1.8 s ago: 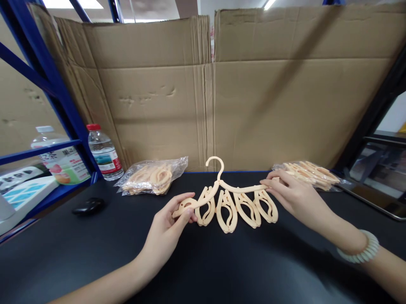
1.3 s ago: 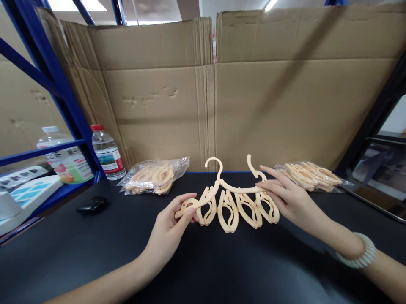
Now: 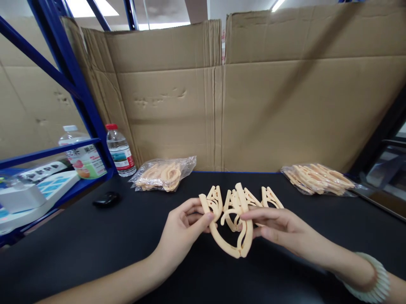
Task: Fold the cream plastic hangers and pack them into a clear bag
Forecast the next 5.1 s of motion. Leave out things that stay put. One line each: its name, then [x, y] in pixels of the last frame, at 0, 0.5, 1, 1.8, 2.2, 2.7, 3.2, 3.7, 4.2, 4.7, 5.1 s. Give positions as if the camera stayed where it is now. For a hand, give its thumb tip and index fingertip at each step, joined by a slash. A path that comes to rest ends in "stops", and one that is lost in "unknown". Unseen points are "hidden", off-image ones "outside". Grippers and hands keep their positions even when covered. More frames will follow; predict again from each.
cream folding hanger: [230, 224] [232, 234] [237, 242] [214, 221] [193, 208] [197, 201] [201, 197] [203, 180] stops
cream folding hanger: [214, 203] [214, 203] [214, 203] [214, 203] [214, 203] [217, 202] [219, 196] [218, 178] stops
cream folding hanger: [232, 209] [232, 209] [232, 209] [232, 209] [232, 209] [237, 209] [237, 202] [233, 182] stops
cream folding hanger: [253, 203] [253, 203] [253, 203] [253, 203] [253, 203] [254, 204] [254, 199] [248, 181] stops
cream folding hanger: [272, 203] [272, 203] [272, 203] [272, 203] [272, 203] [274, 201] [275, 197] [265, 181] stops
clear plastic bag: [167, 171] [167, 171] [167, 171] [167, 171] [167, 171] [167, 171] [167, 171] [167, 171] [167, 171] [186, 172] [269, 250]
left hand: [216, 213]/[213, 207] [223, 223]/[221, 213] [227, 228]/[228, 219] [210, 203]/[209, 198] [196, 194]/[193, 190] [219, 237]/[220, 207] [228, 242]/[230, 209] [228, 204]/[227, 186] [212, 195]/[224, 185] [195, 189]/[202, 190] [233, 256]/[237, 264]
right hand: [259, 231]/[242, 218] [263, 263]/[234, 227] [262, 283]/[232, 239] [267, 237]/[258, 234] [276, 189]/[271, 195] [256, 248]/[241, 211] [248, 247]/[237, 209] [235, 204]/[232, 185] [242, 199]/[237, 181] [256, 193]/[251, 190] [267, 185]/[259, 185]

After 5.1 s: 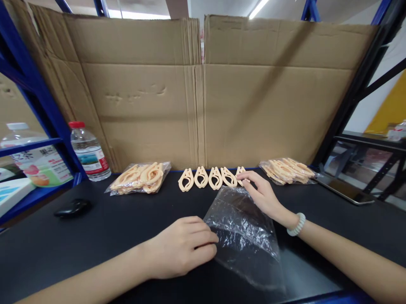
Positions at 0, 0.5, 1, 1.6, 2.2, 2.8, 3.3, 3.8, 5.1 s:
cream folding hanger: [242, 176] [242, 176] [242, 176] [247, 178] [246, 181] [254, 191] [289, 205] hidden [229, 207]
clear plastic bag: [244, 236] [245, 244] [236, 242] [230, 233] [230, 233] [231, 231] [230, 234] [230, 235] [225, 234]
left hand: [214, 248]/[218, 255] [218, 246]/[224, 243] [220, 259]/[222, 245] [217, 253]/[233, 249] [218, 253]/[235, 247] [216, 249]/[233, 241] [217, 257]/[234, 250] [219, 258]/[239, 242] [220, 259]/[242, 239]
right hand: [245, 179]/[238, 180] [228, 222]/[222, 209] [229, 207]/[216, 201] [259, 183]/[244, 178] [246, 186]/[239, 183] [265, 194]/[249, 186] [300, 204]/[297, 203] unknown

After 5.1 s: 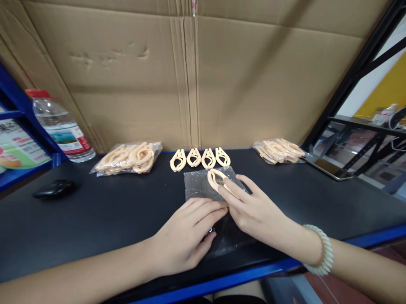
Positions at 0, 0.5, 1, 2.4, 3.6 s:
cream folding hanger: [223, 157] [223, 157] [223, 157] [222, 157] [248, 243]
right hand: [228, 205]/[222, 199] [226, 205]/[216, 195] [223, 207]/[213, 197] [234, 154]/[217, 152] [289, 285]/[252, 268]

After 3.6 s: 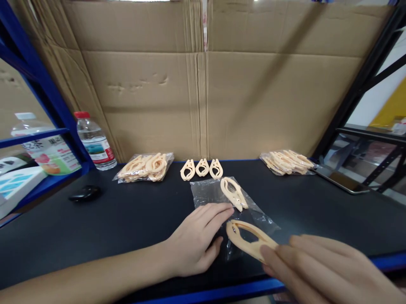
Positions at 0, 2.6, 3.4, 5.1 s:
cream folding hanger: [202, 167] [202, 167] [202, 167] [253, 224]
cream folding hanger: [216, 169] [253, 234] [231, 192] [225, 189]
cream folding hanger: [252, 241] [203, 195] stops
right hand: [292, 285]/[258, 269] [289, 272]/[262, 255] [236, 213]/[235, 214] [290, 268]/[265, 256]

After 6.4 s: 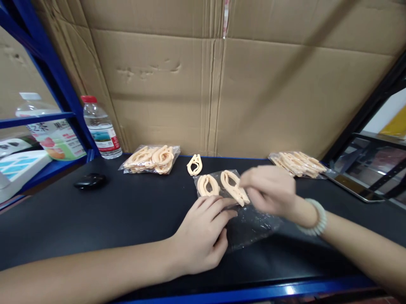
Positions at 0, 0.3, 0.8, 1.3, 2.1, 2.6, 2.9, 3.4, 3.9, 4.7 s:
cream folding hanger: [195, 165] [195, 165] [202, 165] [286, 194] [229, 183] [232, 184] [232, 184] [232, 192] [230, 192] [227, 191]
clear plastic bag: [233, 208] [235, 209] [234, 208] [235, 207] [231, 201] [238, 206] [235, 202] [228, 195] [226, 195] [223, 194]
left hand: [222, 230]/[240, 216] [225, 230]/[237, 226] [224, 231]/[237, 225] [221, 227]/[241, 210] [218, 219]/[239, 197] [203, 223]/[223, 215] [208, 218]/[213, 225] [203, 208]/[200, 216] [202, 201]/[196, 199] [197, 203]/[206, 202]
right hand: [247, 182]/[238, 190] [210, 158]/[196, 158] [212, 162]/[206, 161] [314, 202]/[304, 198] [236, 206]/[228, 197] [270, 193]/[263, 189] [264, 208]/[265, 208] [259, 202]/[264, 206] [256, 196]/[257, 187] [252, 202]/[241, 197]

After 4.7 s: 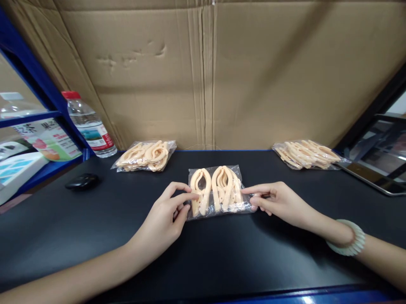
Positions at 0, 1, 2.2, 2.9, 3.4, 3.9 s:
cream folding hanger: [223, 189] [224, 187] [226, 185] [226, 186] [237, 251] [234, 269]
cream folding hanger: [200, 191] [201, 189] [205, 186] [205, 188] [202, 252] [188, 271]
cream folding hanger: [232, 189] [232, 187] [234, 185] [235, 186] [247, 246] [249, 255]
clear plastic bag: [218, 193] [219, 190] [220, 188] [221, 189] [228, 254] [222, 272]
left hand: [188, 204]/[200, 202] [190, 203]/[202, 198] [196, 220]/[200, 204] [200, 239]/[202, 209] unknown
right hand: [250, 201]/[240, 194] [253, 199]/[238, 192] [257, 201]/[243, 198] [255, 213]/[247, 205] outside/[269, 274] [309, 287]/[288, 298]

